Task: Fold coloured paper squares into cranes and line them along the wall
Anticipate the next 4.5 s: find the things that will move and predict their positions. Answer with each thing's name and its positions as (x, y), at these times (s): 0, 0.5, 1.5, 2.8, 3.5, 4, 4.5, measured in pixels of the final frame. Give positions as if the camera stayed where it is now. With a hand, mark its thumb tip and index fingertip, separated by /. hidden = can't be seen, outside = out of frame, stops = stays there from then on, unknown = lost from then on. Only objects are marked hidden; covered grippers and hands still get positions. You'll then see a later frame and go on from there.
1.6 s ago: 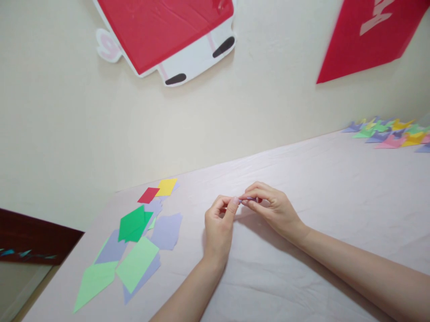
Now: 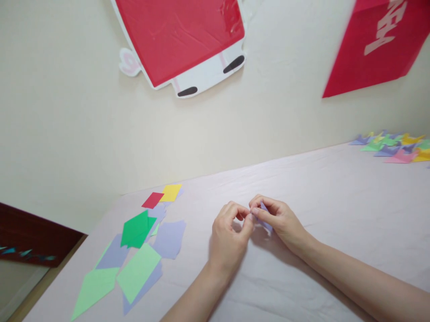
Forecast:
lavender paper crane: (263, 217) (248, 211) (245, 210) (246, 204) (249, 210) (250, 214) (249, 218)
left hand: (250, 214)/(251, 222) (246, 211)/(243, 220) (240, 206)/(242, 220) (246, 212)/(243, 212) (248, 214)/(241, 211) (246, 218)/(241, 211) (254, 220)/(252, 229)
right hand: (250, 210)/(255, 216) (251, 201)/(248, 194) (248, 211)/(249, 213) (250, 210)/(256, 213) (247, 213)/(246, 212) (248, 211)/(249, 215) (248, 209)/(247, 212)

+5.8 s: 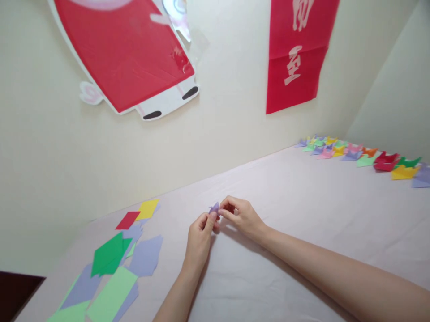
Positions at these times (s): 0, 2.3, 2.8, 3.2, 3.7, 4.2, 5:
lavender paper crane: (215, 208) hidden (333, 161) stops
dark green paper square: (108, 255) (108, 255) (108, 255) (108, 255) (116, 245) (111, 255) (106, 253)
left hand: (214, 210)/(219, 225) (221, 222)/(224, 222) (238, 237)/(245, 233) unknown

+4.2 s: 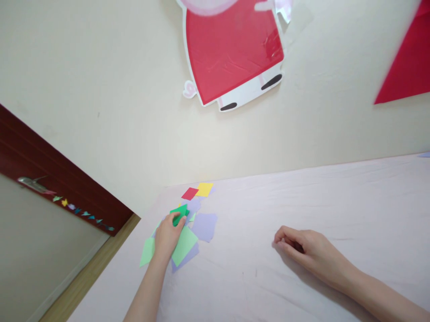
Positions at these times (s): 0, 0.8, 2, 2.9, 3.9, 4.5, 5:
yellow paper square: (205, 190) (205, 190) (205, 190) (205, 188) (207, 192) (215, 192) (303, 250)
left hand: (185, 216)/(182, 215) (191, 219)/(189, 209) (185, 208)/(186, 210) (212, 196)/(207, 188) (212, 194)/(205, 191) (213, 199)/(213, 191) (330, 300)/(303, 256)
right hand: (279, 241)/(279, 250) (277, 238)/(279, 248) (279, 237)/(280, 246) (281, 238)/(279, 247) (286, 240)/(279, 243) (285, 235)/(277, 233) (323, 258)/(315, 265)

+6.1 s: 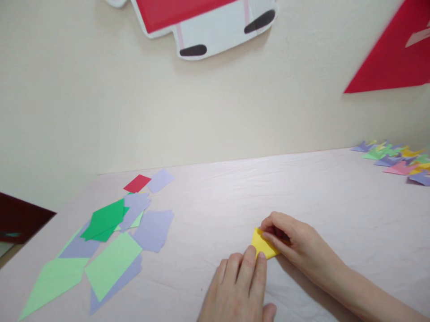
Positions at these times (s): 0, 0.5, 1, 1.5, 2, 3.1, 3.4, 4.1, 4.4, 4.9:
yellow paper square: (263, 244) (263, 245) (265, 244) (268, 248) (270, 252) (278, 259) (277, 257) (263, 242) stops
left hand: (271, 300)/(262, 255) (273, 299)/(265, 258) (277, 293)/(269, 261) (264, 292)/(260, 271) (250, 288)/(249, 275) (281, 292)/(274, 245) outside/(266, 248) (274, 305)/(261, 251) (280, 308)/(264, 252) (280, 305)/(265, 251)
right hand: (266, 231)/(264, 237) (265, 230)/(262, 238) (271, 244)/(261, 238) (290, 250)/(266, 237) (304, 245)/(278, 231) (288, 250)/(288, 267) (293, 246)/(283, 255) (274, 234)/(268, 234) (272, 234)/(267, 240) (275, 234)/(268, 240)

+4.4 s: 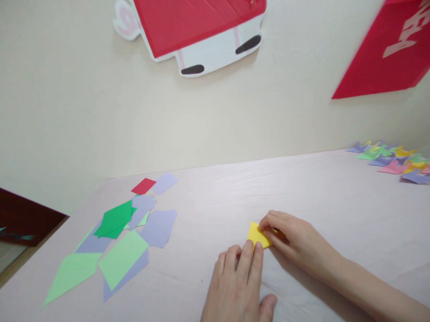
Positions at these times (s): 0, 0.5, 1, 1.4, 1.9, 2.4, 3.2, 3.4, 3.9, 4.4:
yellow paper square: (258, 235) (259, 235) (259, 235) (260, 235) (259, 238) (261, 237) (265, 245) (259, 233) (254, 234) (254, 235)
left hand: (275, 298)/(260, 247) (274, 295)/(261, 247) (274, 294)/(262, 247) (277, 288)/(264, 248) (263, 286)/(248, 260) (246, 277)/(245, 242) (284, 310)/(260, 245) (279, 304)/(259, 245) (271, 289)/(258, 250) (259, 279)/(261, 254)
right hand: (267, 230)/(262, 236) (270, 230)/(263, 236) (269, 230)/(263, 235) (268, 240)/(261, 234) (286, 236)/(266, 226) (275, 244)/(262, 225) (276, 247)/(274, 251) (262, 232)/(267, 239) (256, 229)/(261, 235) (255, 229)/(256, 232)

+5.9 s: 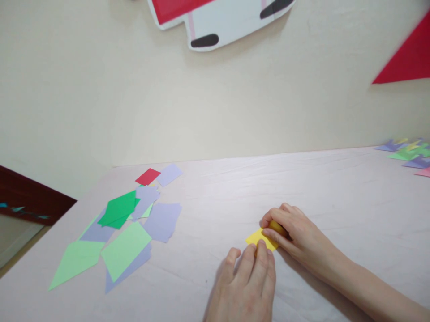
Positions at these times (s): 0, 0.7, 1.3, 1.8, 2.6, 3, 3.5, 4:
yellow paper square: (265, 238) (266, 237) (266, 244) (268, 249) (257, 242) stops
left hand: (270, 278)/(271, 253) (303, 318)/(262, 263) (280, 308)/(267, 264) outside/(273, 254) (269, 310)/(258, 250) (272, 317)/(256, 255) (273, 315)/(256, 253) (275, 319)/(256, 252)
right hand: (266, 227)/(264, 231) (282, 238)/(264, 215) (286, 241)/(262, 214) (278, 237)/(275, 249) (268, 235)/(266, 241) (263, 232)/(258, 237) stops

